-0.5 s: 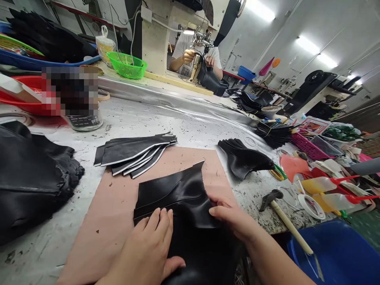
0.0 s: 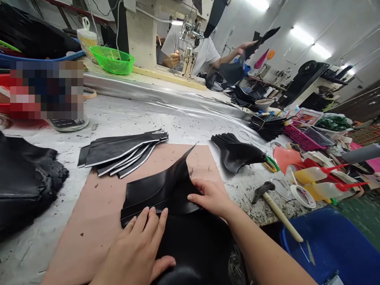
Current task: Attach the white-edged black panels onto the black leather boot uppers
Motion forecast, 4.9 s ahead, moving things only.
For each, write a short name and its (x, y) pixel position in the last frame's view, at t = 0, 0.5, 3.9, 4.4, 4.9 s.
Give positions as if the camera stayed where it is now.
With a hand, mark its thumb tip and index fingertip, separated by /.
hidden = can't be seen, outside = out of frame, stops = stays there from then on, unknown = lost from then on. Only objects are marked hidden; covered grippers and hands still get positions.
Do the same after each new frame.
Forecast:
black leather boot upper: (196, 247) (202, 249) (190, 108) (193, 115) (193, 115)
black leather panel assembly with pointed end: (163, 190) (159, 192) (192, 71) (185, 90) (185, 90)
white-edged black panel: hidden hidden (137, 168) (137, 162) (176, 194)
left hand: (166, 255)/(166, 212) (199, 262)/(187, 210) unknown
right hand: (188, 196)/(184, 192) (187, 198)/(194, 195) (204, 61)/(208, 48) (144, 171)/(135, 168) (145, 220)/(138, 229)

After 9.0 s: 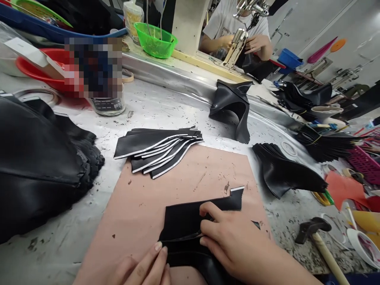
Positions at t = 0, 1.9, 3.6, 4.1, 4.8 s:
white-edged black panel: (202, 214) (209, 195) (209, 165) stops
curved black leather side piece: (193, 253) (236, 214) (217, 185) stops
right hand: (204, 237)/(206, 243) (246, 208)/(241, 214) outside/(65, 283) unknown

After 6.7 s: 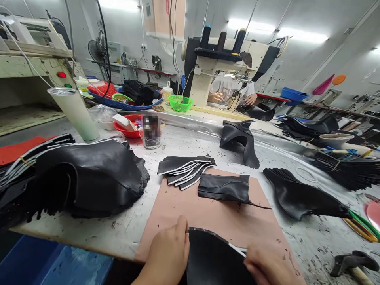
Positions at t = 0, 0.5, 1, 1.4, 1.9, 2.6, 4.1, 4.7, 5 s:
white-edged black panel: (224, 180) (224, 180) (213, 191) (204, 195) (207, 197) stops
curved black leather side piece: (230, 193) (230, 193) (221, 203) (213, 206) (214, 206) (215, 208) (219, 217) (223, 218) (223, 216)
black leather boot upper: (214, 260) (219, 249) (214, 253) (211, 263) (211, 264) (216, 261) (233, 263) (248, 276) (253, 277)
left hand: (180, 232)/(187, 233) (182, 235)/(190, 231) (179, 250)/(189, 242) (184, 259)/(192, 245) (185, 260)/(193, 243) (186, 268)/(194, 243) (197, 249)/(202, 227) (214, 252)/(215, 226) outside/(227, 230)
right hand: (247, 265)/(254, 280) (249, 238)/(246, 240) (211, 214)/(196, 207) (205, 225)/(193, 215) (204, 227)/(194, 217) (214, 232)/(209, 230) (233, 218)/(230, 204) (234, 221)/(227, 200) (233, 221)/(227, 201)

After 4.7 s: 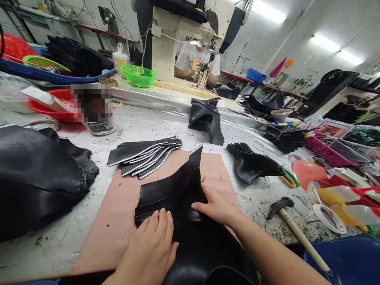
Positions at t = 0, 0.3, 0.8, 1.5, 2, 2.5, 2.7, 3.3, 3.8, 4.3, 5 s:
curved black leather side piece: (182, 204) (182, 202) (184, 202) (181, 202) (180, 200) (170, 199) (169, 198) (173, 198) stops
black leather boot upper: (202, 253) (206, 252) (212, 247) (214, 245) (208, 243) (205, 239) (203, 236) (203, 233) (202, 231) (204, 235) (204, 237)
left hand: (173, 240)/(174, 214) (197, 263)/(186, 214) (199, 255)/(191, 215) (210, 256)/(207, 213) (208, 254)/(203, 214) (199, 211)/(209, 205) (204, 207)/(212, 205) (203, 204)/(211, 199) (203, 204)/(211, 202) (210, 206)/(218, 204) (210, 200)/(216, 204)
right hand: (192, 205)/(187, 185) (191, 204)/(187, 186) (208, 205)/(201, 187) (225, 204)/(218, 200) (225, 230)/(208, 210) (217, 217)/(216, 217) (222, 216)/(216, 217) (224, 217)/(217, 210) (227, 220)/(215, 206) (226, 221)/(216, 210) (227, 220)/(216, 211)

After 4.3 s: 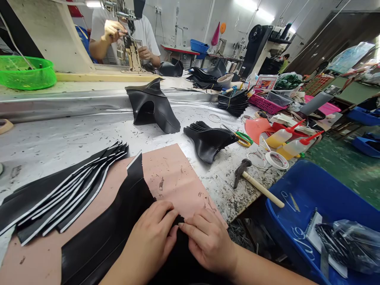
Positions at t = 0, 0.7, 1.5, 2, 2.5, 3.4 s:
white-edged black panel: (106, 220) (107, 219) (89, 207) (108, 28) (119, 88) (119, 88)
curved black leather side piece: (110, 249) (111, 249) (102, 223) (125, 54) (128, 96) (128, 96)
black leather boot upper: (173, 263) (173, 266) (108, 248) (142, 97) (142, 117) (142, 117)
white-edged black panel: hidden (86, 202) (86, 202) (86, 202) (86, 202) outside
left hand: (172, 223)/(181, 214) (171, 214)/(181, 214) unknown
right hand: (192, 232)/(178, 226) (193, 231)/(178, 227) (149, 208)/(119, 216) (134, 50)/(130, 45) (76, 158)/(74, 155) unknown

